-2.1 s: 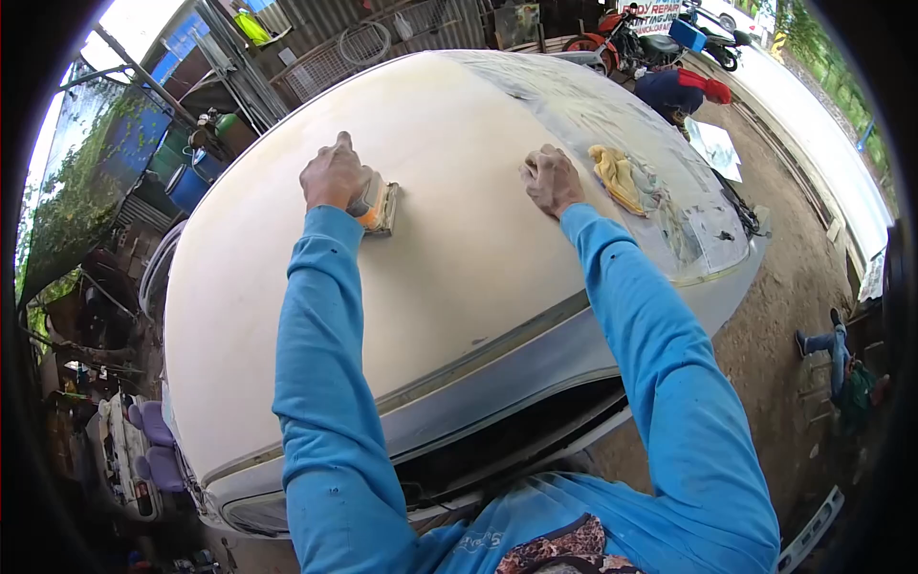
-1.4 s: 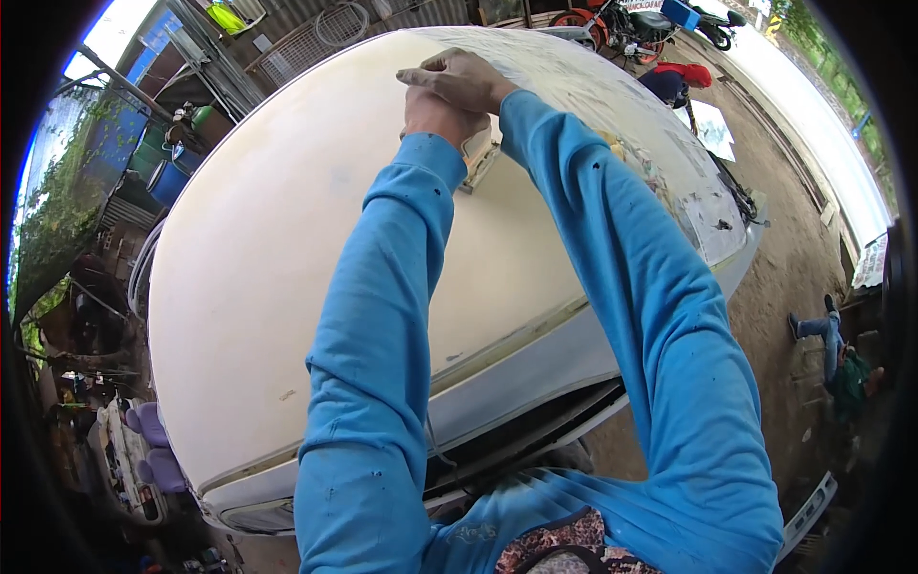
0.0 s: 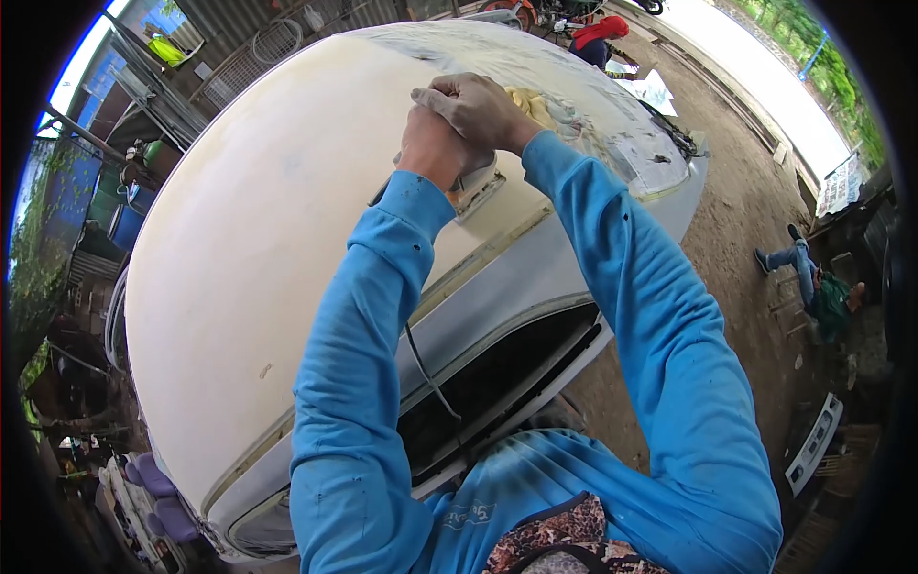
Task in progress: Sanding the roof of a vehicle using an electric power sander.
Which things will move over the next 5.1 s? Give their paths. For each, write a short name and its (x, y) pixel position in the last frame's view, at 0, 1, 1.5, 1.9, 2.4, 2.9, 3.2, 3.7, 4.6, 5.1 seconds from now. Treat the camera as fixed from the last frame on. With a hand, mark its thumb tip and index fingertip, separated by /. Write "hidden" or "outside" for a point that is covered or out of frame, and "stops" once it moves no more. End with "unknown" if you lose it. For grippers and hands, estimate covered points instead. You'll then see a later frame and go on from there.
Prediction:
orange and gray electric sander: (475, 182) (478, 195) (475, 216) (398, 169) (421, 190) (441, 242) (404, 193) (381, 153) (427, 246) (372, 175)
left hand: (474, 144)/(466, 127) (482, 150)/(472, 134) (478, 170)/(471, 152) (393, 133)/(380, 118) (419, 154)/(408, 135) (457, 192)/(454, 168) (409, 155)/(409, 133) (377, 118)/(370, 96) (447, 205)/(444, 176) (367, 145)/(361, 125)
right hand: (416, 97)/(426, 103) (425, 104)/(429, 106) (416, 127)/(422, 129) (332, 93)/(341, 99) (356, 118)/(362, 113) (382, 158)/(397, 151) (341, 122)/(355, 122) (338, 113)/(320, 93) (368, 161)/(388, 155) (318, 126)/(317, 113)

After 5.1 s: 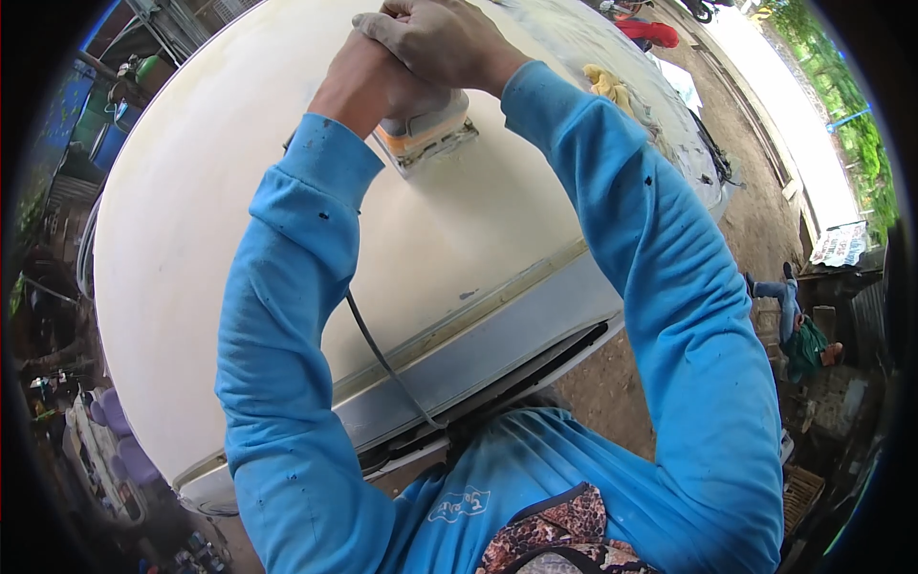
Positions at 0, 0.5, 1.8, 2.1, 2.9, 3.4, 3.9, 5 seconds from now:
orange and gray electric sander: (426, 126) (432, 124) (414, 100) (374, 70) (381, 79) (472, 152) (492, 267) (335, 81)
left hand: (426, 86)/(420, 59) (428, 78)/(425, 52) (419, 51)/(409, 35) (394, 29)/(376, 12) (389, 39)/(372, 22) (472, 114)/(462, 89) (509, 219)/(502, 192) (331, 46)/(322, 29)
right hand: (371, 48)/(372, 32) (387, 28)/(391, 27) outside/(389, 1) outside outside (491, 38)/(458, 48) (547, 136)/(500, 134) outside/(328, 1)

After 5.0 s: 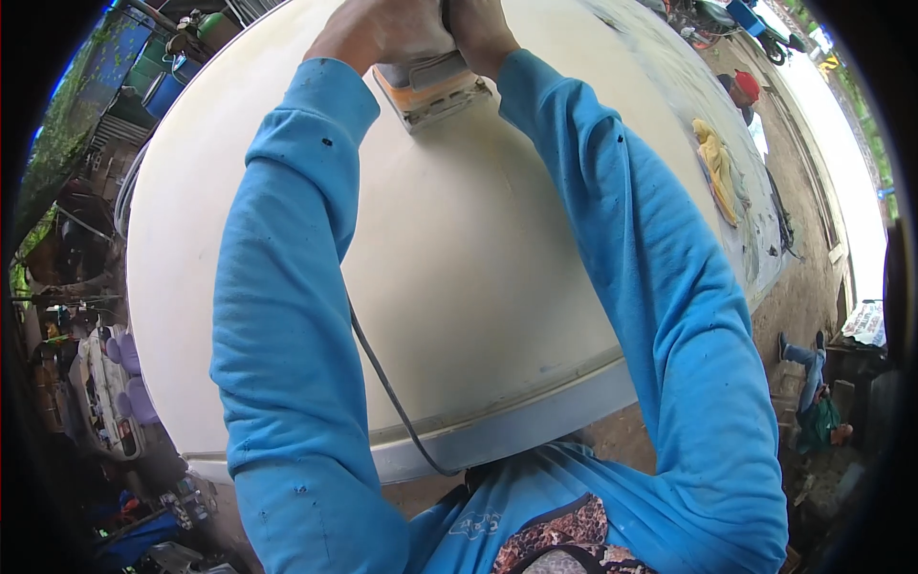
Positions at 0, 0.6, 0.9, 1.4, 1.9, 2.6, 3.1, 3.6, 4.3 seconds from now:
orange and gray electric sander: (429, 82) (414, 38) (423, 84) (518, 214) (570, 334) (542, 235) (445, 97) (427, 116) (489, 272)
left hand: (431, 40)/(421, 16) outside (430, 38)/(424, 16) (526, 164)/(521, 130) (592, 292)/(597, 253) (595, 160)/(621, 53) outside outside outside
right hand: outside outside outside (566, 72)/(517, 78) (658, 213)/(606, 199) (588, 95)/(570, 40) (414, 19)/(424, 11) (406, 56)/(401, 39) (515, 221)/(508, 178)

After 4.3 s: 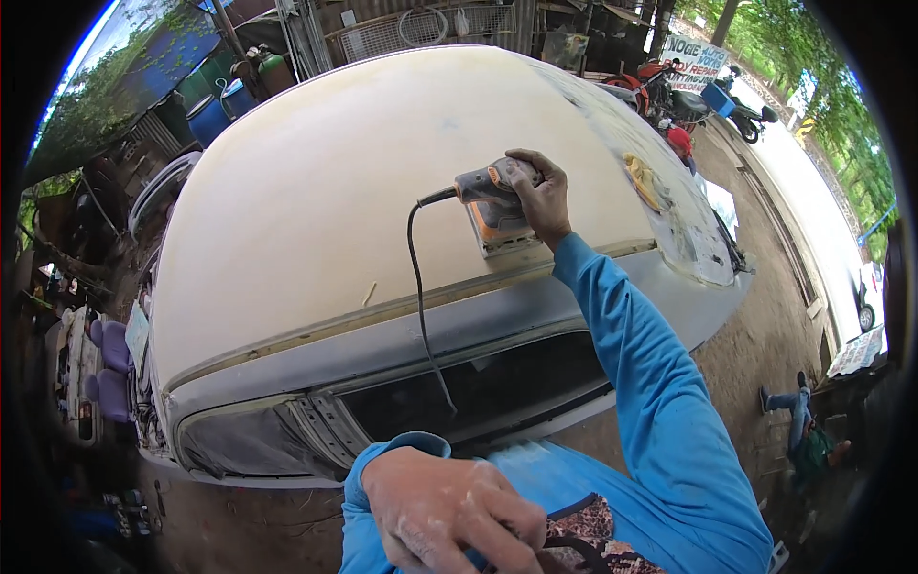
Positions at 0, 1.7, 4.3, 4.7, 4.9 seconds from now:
orange and gray electric sander: (498, 207) (498, 189) (481, 203) (456, 136) (428, 134)
right hand: (513, 171)/(510, 157) (508, 158)/(505, 145) (458, 135)/(453, 127) (434, 62)/(431, 71) unknown

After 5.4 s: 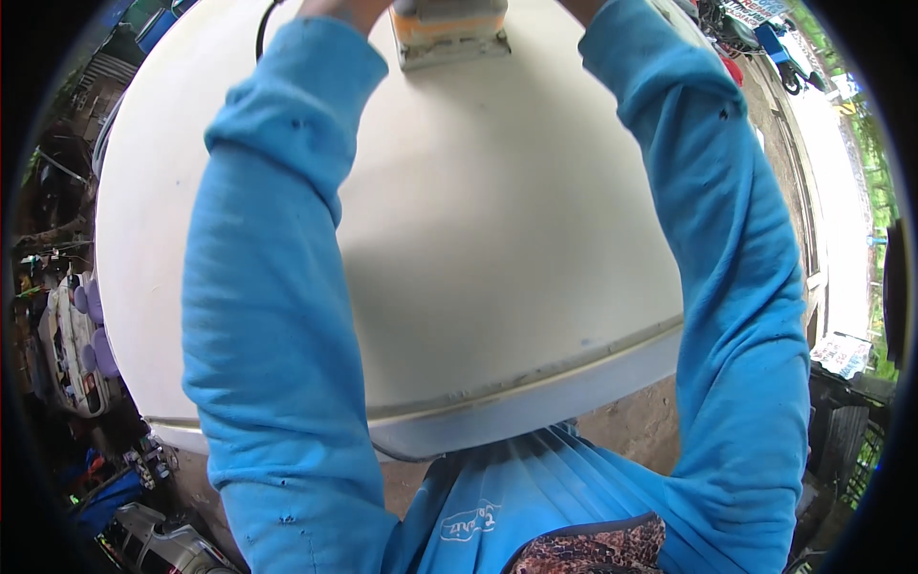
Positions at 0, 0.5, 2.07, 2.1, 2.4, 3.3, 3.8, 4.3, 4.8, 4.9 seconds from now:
orange and gray electric sander: (449, 24) (530, 314) (143, 219) (140, 230) (157, 253) (314, 83) (382, 82) (381, 76) (421, 137) (428, 113)
left hand: outside (557, 242)/(532, 176) (128, 181)/(109, 171) (121, 198)/(103, 190) (138, 235)/(113, 204) (312, 55)/outside (383, 50)/outside (382, 44)/outside (410, 101)/(403, 20) (417, 74)/outside
right hand: outside (541, 174)/(512, 128) (611, 221)/(627, 173) stops

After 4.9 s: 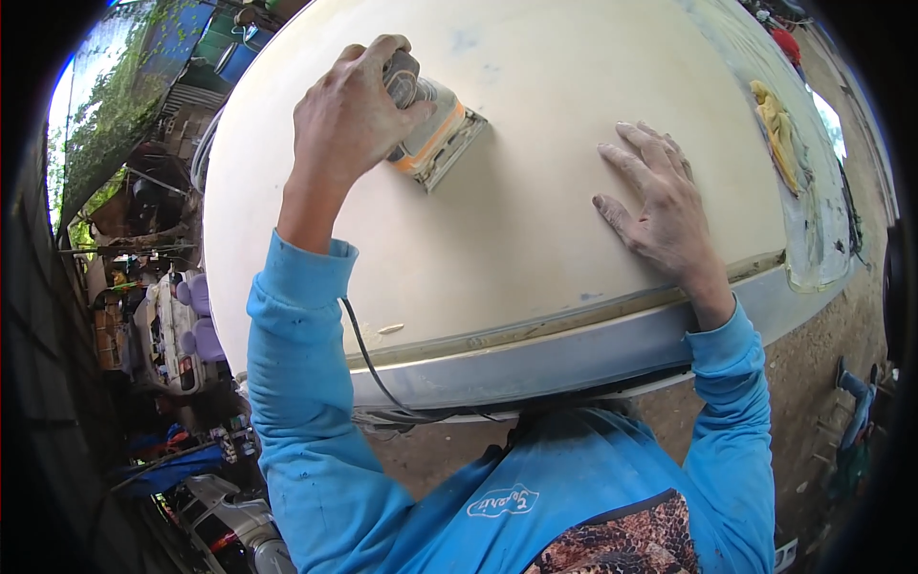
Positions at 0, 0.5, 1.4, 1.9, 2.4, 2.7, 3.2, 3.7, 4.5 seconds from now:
orange and gray electric sander: (432, 129) (363, 129) (405, 87) (380, 55) (352, 38) (410, 8) outside outside (221, 220)
left hand: (416, 104)/(394, 51) (353, 108)/(327, 65) (395, 60)/(371, 17) (379, 27)/(354, 10) (348, 11)/outside outside outside outside (207, 204)/(192, 203)
right hand: (605, 196)/(609, 147) (604, 194)/(608, 146) (603, 200)/(606, 149) (609, 206)/(609, 155) (605, 210)/(604, 158) (607, 212)/(604, 160) (603, 211)/(605, 160) (605, 220)/(604, 165) (632, 222)/(616, 162)

